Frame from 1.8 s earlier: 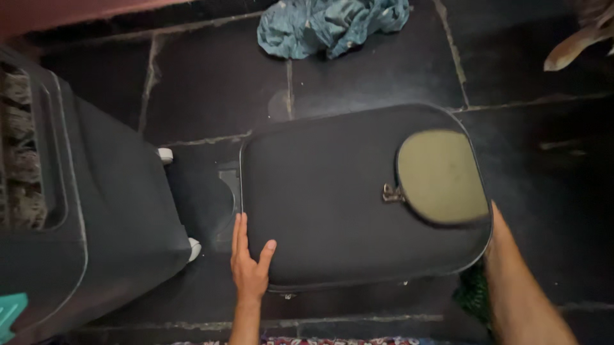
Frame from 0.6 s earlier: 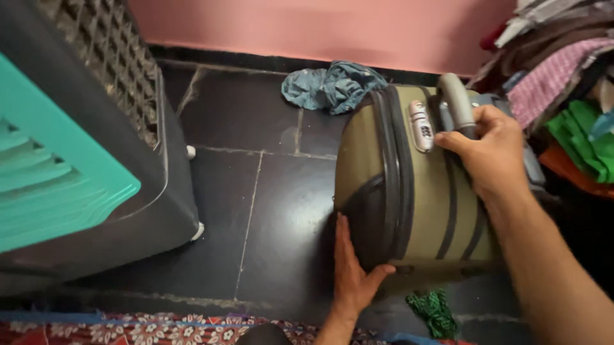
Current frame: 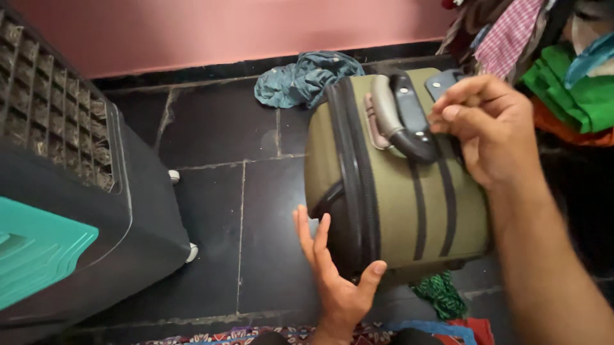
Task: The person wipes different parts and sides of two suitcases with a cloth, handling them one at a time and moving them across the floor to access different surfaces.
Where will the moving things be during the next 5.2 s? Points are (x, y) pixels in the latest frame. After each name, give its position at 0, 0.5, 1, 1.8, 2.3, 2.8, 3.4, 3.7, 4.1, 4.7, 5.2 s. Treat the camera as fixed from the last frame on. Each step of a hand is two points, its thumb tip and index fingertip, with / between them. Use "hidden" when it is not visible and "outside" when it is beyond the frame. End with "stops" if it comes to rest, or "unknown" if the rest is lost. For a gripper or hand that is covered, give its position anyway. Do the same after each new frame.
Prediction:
olive green and black wheeled suitcase: (398, 177) (404, 174) (349, 179) (350, 171) (344, 182) (344, 179) (341, 180) (340, 180) (346, 196) (343, 199) (346, 201)
left hand: (384, 263)/(322, 217) (413, 223)/(396, 191) (280, 140)/(264, 119) (311, 181)/(293, 144) (354, 212)/(345, 154) (336, 181)/(333, 152) (334, 180)/(330, 149) (331, 178)/(328, 149) (340, 192)/(337, 166) (342, 177)/(343, 148) (346, 183)/(337, 159)
right hand: (447, 113)/(447, 103) (484, 156)/(469, 144) (351, 204)/(367, 177) (382, 185)/(405, 137) (357, 189)/(355, 161) (358, 183)/(357, 162) (351, 174)/(352, 155) (357, 173)/(354, 153) (366, 192)/(359, 171) (367, 174)/(371, 152) (375, 183)/(387, 151)

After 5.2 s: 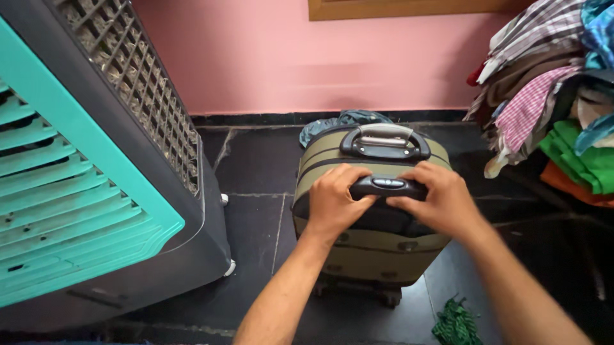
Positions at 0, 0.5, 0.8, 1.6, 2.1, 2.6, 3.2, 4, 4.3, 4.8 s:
olive green and black wheeled suitcase: (372, 206) (375, 211) (382, 209) (381, 209) (388, 208) (391, 197) (384, 186) (368, 203) stops
green and black checked cloth: (457, 324) (457, 324) (457, 324) (457, 324) (457, 324) (457, 324) (453, 309) (428, 196) (440, 173) (468, 96)
left hand: (374, 192)/(370, 172) (379, 195)/(370, 174) (391, 175)/(375, 187) (389, 176)/(381, 183) (418, 65)/(410, 74) (359, 116)/(352, 97) (332, 140)/(354, 165) (341, 142)/(356, 168) stops
right hand: (396, 196)/(407, 172) (384, 176)/(390, 196) (396, 176)/(401, 195) (395, 184)/(403, 197) (438, 72)/(452, 96) (546, 168)/(541, 166) (452, 303)/(461, 310) (404, 214)/(414, 192) (415, 184)/(423, 169) (434, 134)/(437, 108)

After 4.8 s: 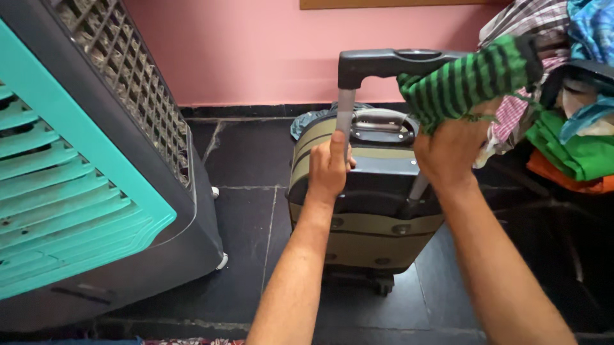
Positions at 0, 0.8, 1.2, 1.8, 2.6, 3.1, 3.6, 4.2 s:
olive green and black wheeled suitcase: (366, 196) (365, 195) (366, 196) (364, 186) (361, 191) (367, 196) (366, 194) (365, 184)
green and black checked cloth: (465, 84) (414, 158) (451, 90) (393, 159) (420, 202) (415, 151) (445, 98) (326, 173)
left hand: (335, 133)/(349, 160) (332, 129)/(345, 157) (336, 133)/(349, 159) (331, 134)/(345, 158) (333, 134)/(348, 159) (333, 134)/(348, 158) (331, 136)/(346, 157) (322, 128)/(338, 122)
right hand: (431, 124)/(433, 97) (404, 186)/(416, 162) (442, 113)/(454, 90) (395, 186)/(395, 168) (397, 223)/(408, 202) (396, 141)/(417, 123) (409, 104)/(415, 104) (327, 178)/(328, 154)

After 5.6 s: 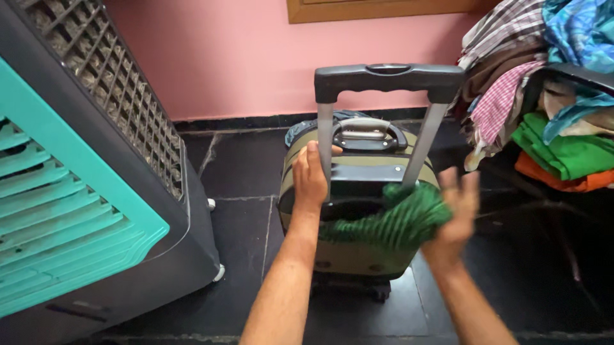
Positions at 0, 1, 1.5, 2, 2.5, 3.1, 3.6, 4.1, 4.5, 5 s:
green and black checked cloth: (398, 218) (398, 181) (407, 192) (410, 223) (359, 187) (368, 179) (368, 178) (375, 181) (375, 170) (369, 174)
left hand: (308, 143)/(337, 149) (311, 143)/(339, 151) (309, 142)/(337, 149) (307, 143)/(335, 151) (310, 144)/(337, 152) (311, 142)/(337, 149) (312, 143)/(338, 153) (312, 145)/(338, 151) (312, 162)/(311, 145) (310, 175)/(301, 155)
right hand: (444, 200)/(462, 176) (401, 164)/(406, 163) (400, 184)/(407, 166) (396, 229)/(407, 203) (332, 199)/(320, 167) (344, 197)/(332, 160) (351, 200)/(359, 171) (372, 186)/(380, 163) (360, 193)/(359, 164) (341, 199)/(350, 168)

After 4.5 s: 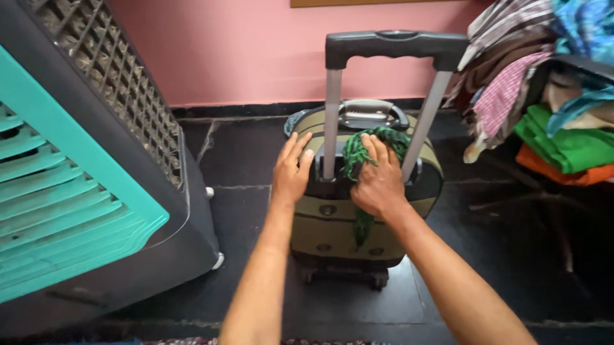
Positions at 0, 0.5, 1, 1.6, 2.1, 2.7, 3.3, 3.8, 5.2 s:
green and black checked cloth: (372, 158) (366, 163) (375, 170) (385, 171) (383, 179) (425, 149) (355, 220) (356, 217) (374, 172)
left hand: (310, 150)/(309, 133) (308, 163)/(299, 143) (326, 187)/(302, 162) (348, 159)/(344, 138) (373, 171)/(352, 143) (374, 174)/(354, 153) (370, 176)/(354, 153) (370, 175)/(352, 155) (365, 179)/(345, 143)
right hand: (358, 181)/(357, 152) (339, 187)/(347, 156) (353, 180)/(356, 160) (362, 178)/(372, 154) (363, 187)/(376, 164) (388, 172)/(393, 152) (325, 240)/(321, 220) (329, 228)/(328, 207) (363, 173)/(359, 150)

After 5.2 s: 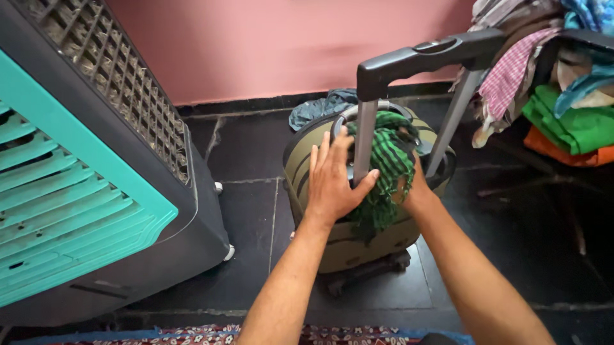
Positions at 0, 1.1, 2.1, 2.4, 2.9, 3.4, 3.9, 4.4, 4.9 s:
olive green and black wheeled suitcase: (366, 190) (369, 190) (368, 183) (364, 180) (371, 180) (368, 180) (376, 173) (376, 175) (362, 165)
green and black checked cloth: (384, 168) (383, 167) (382, 167) (385, 168) (366, 191) (428, 199) (377, 216) (404, 181) (368, 156)
left hand: (375, 175)/(353, 139) (378, 172)/(350, 129) (373, 174)/(345, 125) (371, 171)/(345, 127) (367, 160)/(348, 130) (366, 154)/(345, 122) (355, 147)/(353, 137) (357, 136)/(351, 132) (336, 114)/(330, 111)
right hand: (373, 169)/(368, 146) (371, 184)/(366, 166) (370, 167)/(371, 149) (377, 189)/(382, 174) (362, 207)/(381, 183) (425, 198)/(448, 182) (383, 212)/(388, 199) (398, 196)/(423, 168) (382, 155)/(388, 126)

